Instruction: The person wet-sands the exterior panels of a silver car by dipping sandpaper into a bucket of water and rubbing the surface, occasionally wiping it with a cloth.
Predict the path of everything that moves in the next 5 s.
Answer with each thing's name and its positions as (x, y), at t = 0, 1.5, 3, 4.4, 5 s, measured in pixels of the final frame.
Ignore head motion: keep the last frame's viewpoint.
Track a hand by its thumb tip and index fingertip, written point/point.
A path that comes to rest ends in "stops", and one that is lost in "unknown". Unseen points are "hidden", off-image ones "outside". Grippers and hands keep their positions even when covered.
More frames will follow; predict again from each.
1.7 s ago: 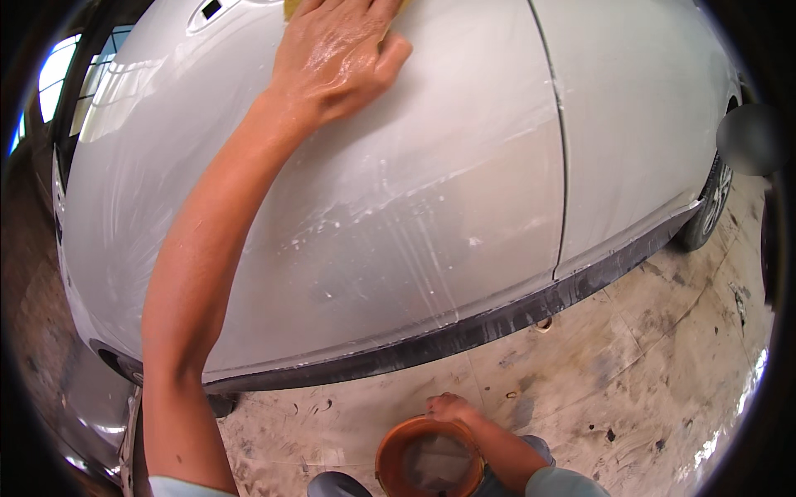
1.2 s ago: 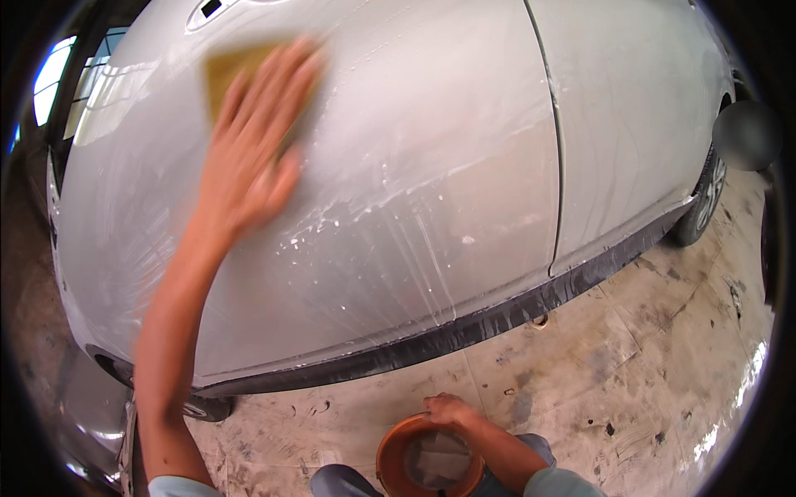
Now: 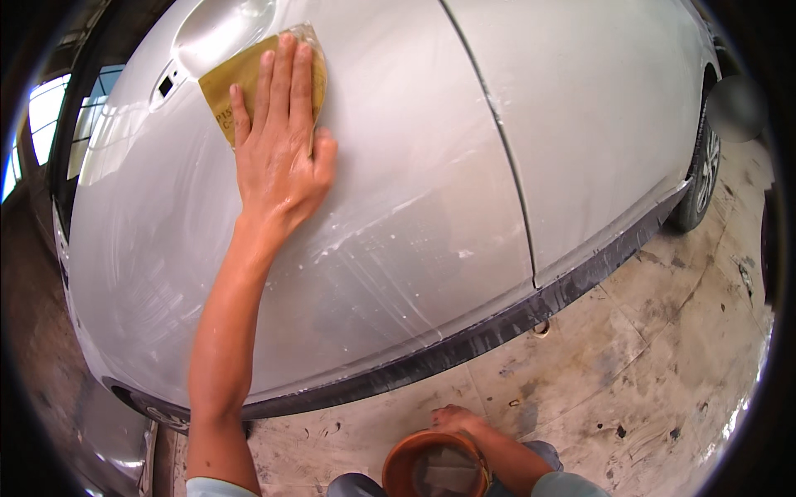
yellow-backed gray sandpaper sheet: (265, 89) (375, 141) hidden (435, 473) (417, 428)
left hand: (327, 110)/(318, 34) (390, 215)/(414, 133) (446, 259)/(472, 185) (433, 465)/(428, 459) (414, 429)/(421, 417)
right hand: (430, 431)/(434, 424) (428, 435)/(430, 426) (439, 423)/(441, 414) (379, 430)/(385, 418) (446, 444)/(467, 430)

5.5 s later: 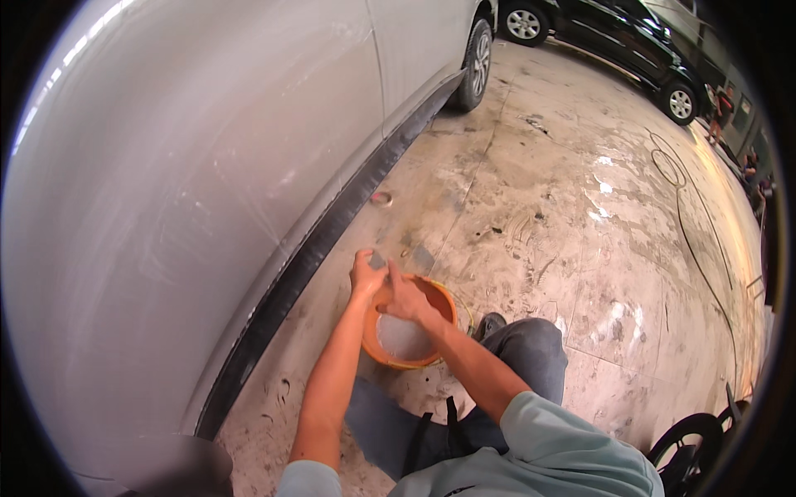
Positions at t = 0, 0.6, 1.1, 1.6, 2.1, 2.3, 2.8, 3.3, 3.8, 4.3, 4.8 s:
yellow-backed gray sandpaper sheet: (378, 262) (399, 277) (403, 277) (394, 272) (379, 288) (394, 308) (402, 350) (398, 358) (400, 355) (387, 304) (139, 194)
left hand: (387, 266)/(375, 253) (375, 274)/(376, 269) (385, 278)/(385, 274) (385, 269)/(386, 269) (372, 275)/(367, 271) (314, 217)/(310, 178) (257, 90)/(267, 38) (233, 146)/(241, 86) (165, 245)/(153, 188) (113, 369)/(86, 337) unknown
right hand: (385, 302)/(395, 260) (406, 261)/(411, 256) (409, 252)/(411, 255) (405, 258)/(407, 248) (378, 310)/(382, 275) (387, 325)/(392, 297) (388, 355)/(400, 343) (391, 361)/(395, 362) (388, 354)/(396, 357) (382, 292)/(386, 298) (141, 221)/(139, 156)

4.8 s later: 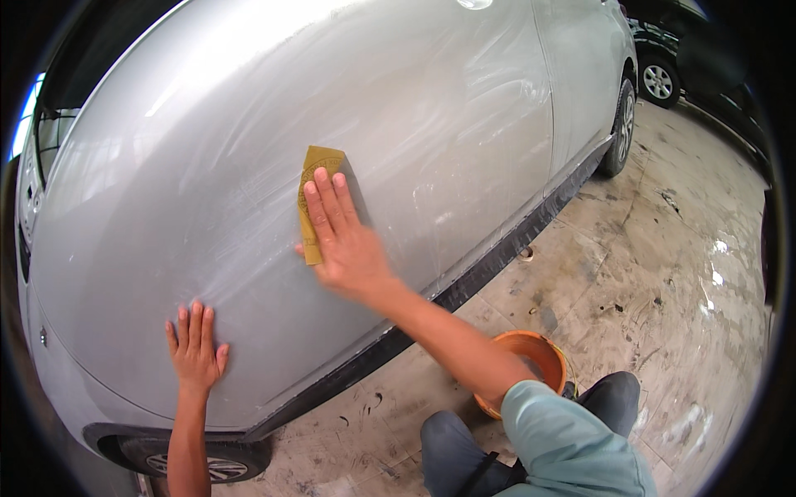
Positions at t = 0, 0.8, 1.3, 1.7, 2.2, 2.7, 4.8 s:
yellow-backed gray sandpaper sheet: (323, 201) (317, 177) (275, 183) (247, 179) (287, 32) (383, 14) (623, 367)
right hand: (317, 225)/(333, 167) (331, 138)/(357, 79) (270, 228)/(248, 172) (241, 205)/(225, 146) (252, 91)/(266, 27) (332, 23)/outside (618, 364)/(618, 366)

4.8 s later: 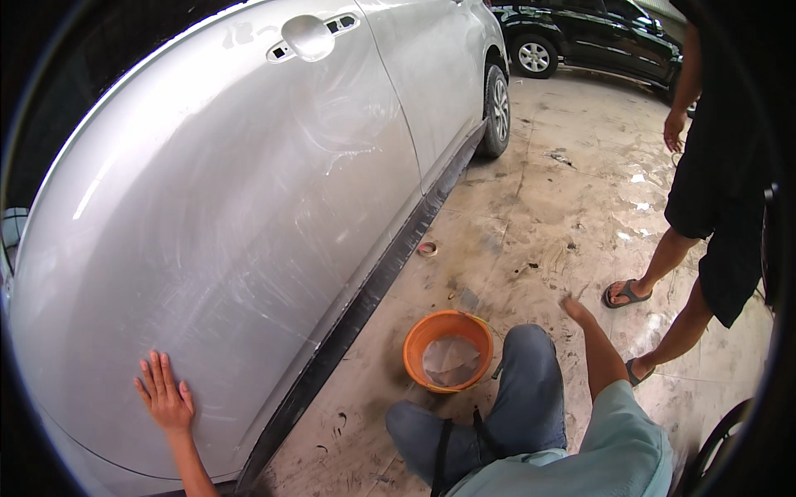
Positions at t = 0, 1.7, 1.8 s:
yellow-backed gray sandpaper sheet: (567, 302) (447, 369) (445, 370)
left hand: (175, 383)/(159, 356) (434, 453)/(404, 456) (439, 454)/(406, 458)
right hand: (560, 301)/(563, 303) (444, 380)/(442, 366) (443, 381)/(441, 366)

